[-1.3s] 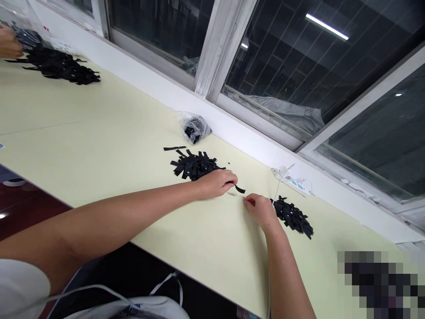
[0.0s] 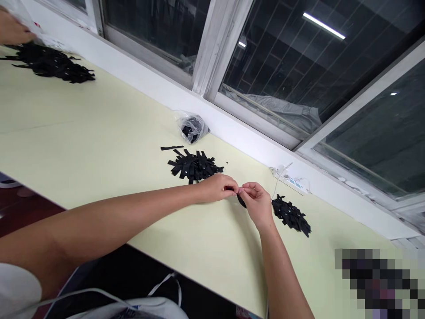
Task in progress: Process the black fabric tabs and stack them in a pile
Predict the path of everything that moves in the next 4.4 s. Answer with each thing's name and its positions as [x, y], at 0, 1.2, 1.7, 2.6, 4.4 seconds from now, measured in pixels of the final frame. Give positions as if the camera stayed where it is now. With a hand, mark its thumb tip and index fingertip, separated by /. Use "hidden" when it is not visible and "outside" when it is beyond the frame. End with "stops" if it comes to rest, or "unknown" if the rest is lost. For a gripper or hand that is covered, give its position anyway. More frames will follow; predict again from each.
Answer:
black fabric tab: [240, 198] [235, 189] [235, 190] [261, 184] hidden
left hand: [234, 193]/[238, 196] [233, 191]/[233, 191] [233, 193]/[232, 192] [236, 185]/[235, 182] [203, 171]/[205, 171]
right hand: [240, 188]/[244, 187] [235, 191]/[240, 190] [234, 192]/[239, 190] [265, 187]/[267, 187] [305, 280]/[304, 278]

